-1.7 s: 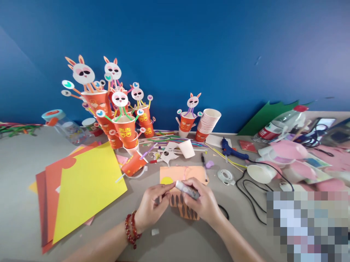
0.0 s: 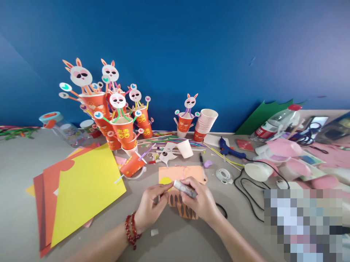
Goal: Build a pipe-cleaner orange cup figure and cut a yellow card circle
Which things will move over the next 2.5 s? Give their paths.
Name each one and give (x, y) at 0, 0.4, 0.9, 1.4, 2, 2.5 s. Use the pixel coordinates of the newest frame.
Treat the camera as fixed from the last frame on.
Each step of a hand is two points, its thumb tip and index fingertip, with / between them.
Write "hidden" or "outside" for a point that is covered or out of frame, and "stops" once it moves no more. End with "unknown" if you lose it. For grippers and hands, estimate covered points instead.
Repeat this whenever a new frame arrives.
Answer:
white glue stick: (185, 188) (185, 188) (183, 189) (181, 189) (187, 184) (201, 168)
left hand: (167, 192)/(176, 185) (162, 187)/(170, 185) (168, 188)/(170, 185) (167, 188)/(171, 186) (168, 189)/(169, 190) (168, 183)/(166, 187)
right hand: (185, 193)/(181, 188) (185, 192)/(181, 186) (183, 193)/(180, 186) (180, 193)/(179, 187) (185, 185)/(185, 177) (198, 168)/(202, 164)

